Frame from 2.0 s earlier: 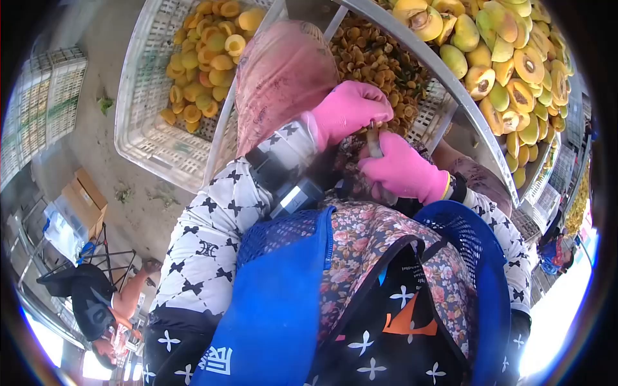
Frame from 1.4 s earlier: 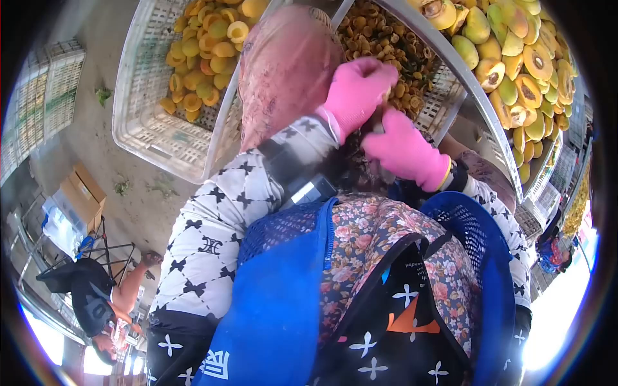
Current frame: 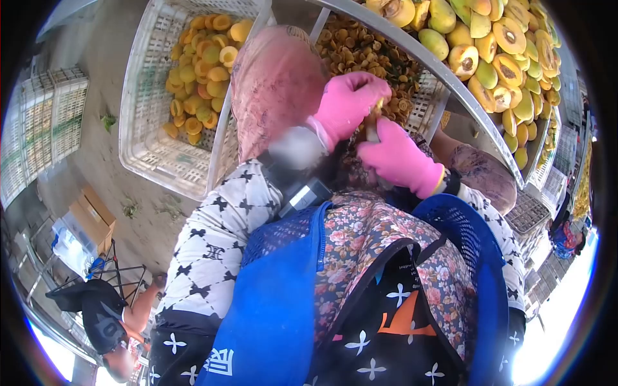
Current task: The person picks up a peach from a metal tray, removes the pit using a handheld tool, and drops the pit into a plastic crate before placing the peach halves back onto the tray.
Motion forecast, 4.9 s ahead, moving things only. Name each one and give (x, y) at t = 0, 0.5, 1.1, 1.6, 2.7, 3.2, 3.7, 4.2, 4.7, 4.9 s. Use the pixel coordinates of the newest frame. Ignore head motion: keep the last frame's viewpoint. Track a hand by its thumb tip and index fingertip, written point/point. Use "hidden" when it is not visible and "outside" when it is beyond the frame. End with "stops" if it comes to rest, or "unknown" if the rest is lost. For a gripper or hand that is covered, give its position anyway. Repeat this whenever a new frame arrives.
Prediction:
metal pitting tool with wooden handle: (372, 130) (380, 141) (357, 126) (362, 120) (361, 128) (367, 130) (416, 133) (447, 147) (474, 136) (484, 135)
greenish-yellow peach half: (378, 104) (367, 103) (353, 89) (365, 87) (370, 99) (358, 85) hidden hidden hidden hidden
yellow peach half: (398, 11) (398, 11) (398, 11) (398, 11) (398, 11) (398, 11) (398, 11) (394, 7) (457, 139) (470, 126)
left hand: (384, 89)/(387, 91) (388, 107)/(392, 100) (366, 78)/(373, 78) (374, 72)/(378, 72) (373, 75)/(380, 85) (349, 49)/(376, 64) (236, 22)/outside (396, 14)/outside (468, 123)/(470, 91) (474, 123)/(475, 91)
right hand: (360, 151)/(360, 143) (367, 161)/(363, 152) (346, 152)/(342, 136) (342, 140)/(343, 132) (348, 152)/(348, 150) (355, 154)/(359, 143) (402, 151)/(406, 143) (435, 166)/(445, 144) (459, 147)/(464, 124) (481, 142)/(461, 125)

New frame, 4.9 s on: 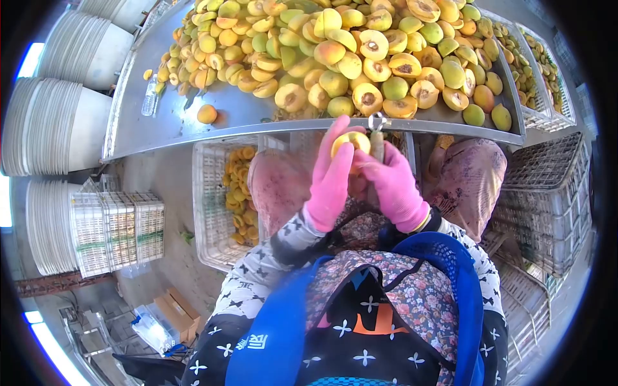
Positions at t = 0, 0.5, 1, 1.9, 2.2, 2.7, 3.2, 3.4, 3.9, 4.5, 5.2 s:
metal pitting tool with wooden handle: (377, 142) (362, 166) (358, 179) (355, 169) (353, 172) (363, 168) (361, 172) (358, 172) (362, 173) (344, 215) (359, 173)
yellow peach half: (350, 148) (344, 156) (341, 163) (346, 158) (350, 152) (358, 151) (358, 152) (356, 150) (357, 152) (343, 166) hidden
left hand: (338, 146)/(345, 122) (335, 136)/(347, 126) (348, 148)/(354, 142) (350, 139)/(356, 130) (335, 123)/(353, 134) (353, 125)/(364, 138) (347, 130)/(360, 139) (345, 129)/(359, 137) (353, 125)/(367, 143) (336, 132)/(356, 149) (303, 95)/(286, 89)
right hand: (362, 151)/(359, 150) (360, 179)/(367, 160) (359, 193)/(365, 178) (348, 190)/(351, 191) (348, 185)/(355, 176) (357, 189)/(356, 190) (357, 190)/(357, 189) (353, 190)/(354, 191) (358, 195)/(359, 194) (348, 239)/(344, 238) (357, 191)/(359, 182)

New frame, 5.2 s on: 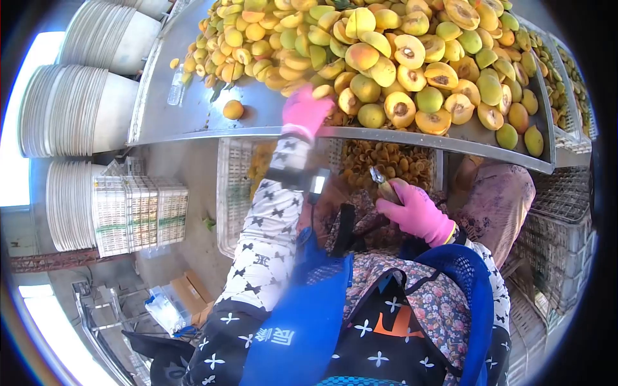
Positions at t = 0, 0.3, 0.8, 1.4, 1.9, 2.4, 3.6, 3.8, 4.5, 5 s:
metal pitting tool with wooden handle: (384, 187) (387, 180) (395, 168) (387, 178) (384, 184) (387, 188) (382, 197) (388, 211) (426, 348) (489, 289)
yellow peach half: (320, 95) (307, 136) (351, 158) (371, 170) (380, 163) (385, 164) (375, 173) (373, 183) hidden hidden
left hand: (333, 99)/(316, 90) (308, 140)/(313, 114) (369, 158)/(359, 126) (367, 150)/(372, 138) (366, 126)/(387, 141) (369, 128)/(390, 143) (360, 135)/(385, 152) (367, 141)/(393, 166) (328, 98)/(325, 93) (403, 109)/(395, 91)
right hand: (381, 207)/(384, 196) (380, 198)/(382, 178) (386, 184)/(398, 166) (381, 192)/(391, 183) (375, 197)/(382, 190) (377, 215)/(377, 212) (375, 217)/(378, 212) (381, 243)/(382, 242) (413, 358)/(396, 352) (454, 318)/(441, 319)

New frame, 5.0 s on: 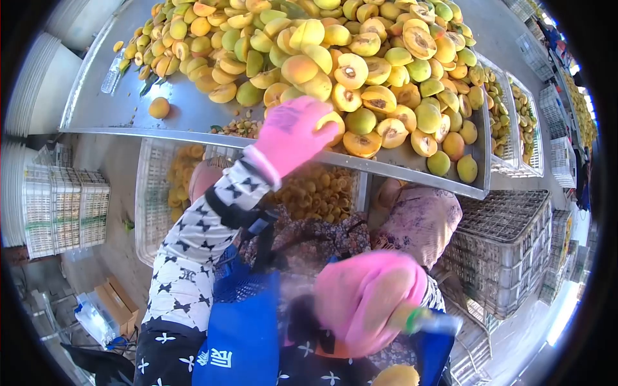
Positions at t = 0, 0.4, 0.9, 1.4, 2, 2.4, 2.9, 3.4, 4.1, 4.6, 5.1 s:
metal pitting tool with wooden handle: (417, 319) (369, 200) (343, 151) (325, 187) (314, 203) (305, 206) (305, 206) (308, 206) (300, 243) (326, 212) (325, 213)
orange-yellow peach half with dark pit: (330, 128) (319, 126) (301, 170) (298, 171) (304, 183) (293, 182) (292, 174) (300, 183) (244, 197) hidden hidden
red-blushed yellow peach half: (299, 69) (299, 69) (299, 69) (299, 69) (299, 69) (299, 69) (299, 69) (299, 69) (299, 69) (305, 66) (246, 146)
left hand: (333, 129)/(327, 110) (322, 129)/(316, 108) (282, 152)/(313, 148) (283, 153)/(304, 137) (294, 156)/(307, 151) (275, 144)/(302, 155) (302, 167)/(303, 153) (304, 157)/(317, 160) (247, 188)/(255, 186) (319, 78)/(304, 48) (218, 125)/(252, 113)
right hand: (382, 346)/(368, 347) (346, 221)/(350, 202) (321, 172)/(333, 148) (320, 200)/(332, 186) (303, 216)/(316, 209) (297, 216)/(307, 207) (292, 219)/(304, 209) (299, 233)/(302, 232) (298, 268)/(301, 261) (326, 225)/(335, 214) (328, 231)/(334, 211)

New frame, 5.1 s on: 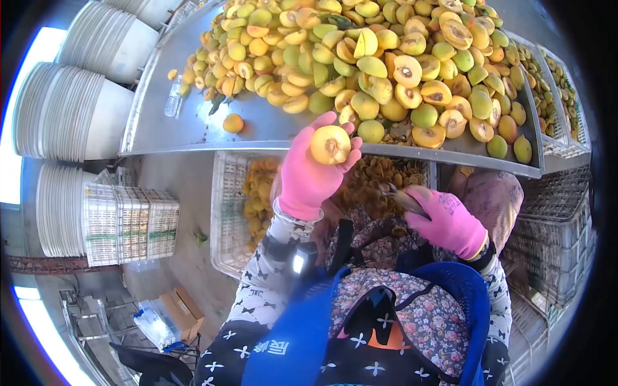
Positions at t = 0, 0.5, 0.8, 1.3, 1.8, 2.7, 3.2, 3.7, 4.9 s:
metal pitting tool with wooden handle: (405, 200) (377, 179) (374, 193) (380, 212) (384, 212) (396, 166) (382, 170) (384, 179) (385, 202)
red-blushed yellow peach half: (330, 145) (357, 166) (363, 167) (352, 182) hidden hidden hidden hidden hidden
orange-yellow peach half: (295, 104) (295, 104) (295, 104) (295, 104) (288, 96) (360, 158) (368, 181) (367, 173) (373, 179)
left hand: (303, 128)/(331, 116) (352, 146)/(363, 142) (357, 141)/(372, 147) (356, 146)/(374, 174) (296, 99)/(282, 100) (377, 157)/(360, 123) (362, 147)/(367, 133) (363, 149)/(365, 130) (370, 147)/(382, 139)
right hand: (409, 216)/(413, 198) (376, 193)/(385, 173) (368, 212)/(378, 197) (378, 241)/(379, 242) (386, 225)/(393, 213) (384, 180)/(397, 158) (375, 187)/(380, 176) (389, 192)/(395, 177) (383, 230)/(384, 230)

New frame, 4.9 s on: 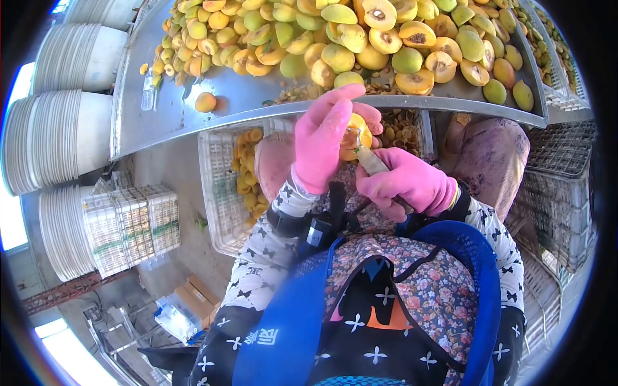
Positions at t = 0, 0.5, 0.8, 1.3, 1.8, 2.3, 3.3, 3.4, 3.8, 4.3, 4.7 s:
metal pitting tool with wooden handle: (371, 161) (372, 179) (402, 132) (384, 134) (363, 122) (360, 145) (362, 179) (380, 185) (390, 167) (361, 128) (359, 135)
orange-yellow peach half: (353, 136) (317, 147) hidden hidden hidden hidden hidden hidden hidden hidden hidden
green-skinned peach half: (294, 66) (294, 66) (294, 66) (275, 79) (332, 115) (333, 117) (304, 143) (244, 162) hidden hidden hidden
yellow peach half: (323, 74) (323, 74) (323, 74) (323, 74) (323, 74) (323, 74) (323, 74) (323, 74) (320, 65) (330, 118) (339, 126)
left hand: (342, 100)/(357, 90) (307, 116)/(318, 108) (289, 75)/(276, 66) (252, 69)/(280, 58) (308, 92)/(340, 86) (324, 93)/(344, 90) (290, 108)/(317, 120) (244, 136)/(241, 125) (338, 67)/(319, 63) (303, 88)/(332, 77) (325, 92)/(341, 86)
right hand: (371, 195)/(373, 194) (371, 205)/(374, 201) (399, 149)/(407, 139) (383, 153)/(384, 124) (372, 138)/(372, 113) (357, 161)/(365, 147) (367, 209)/(366, 204) (388, 199)/(390, 184) (394, 183)/(404, 169) (366, 144)/(371, 122) (369, 148)/(372, 131)

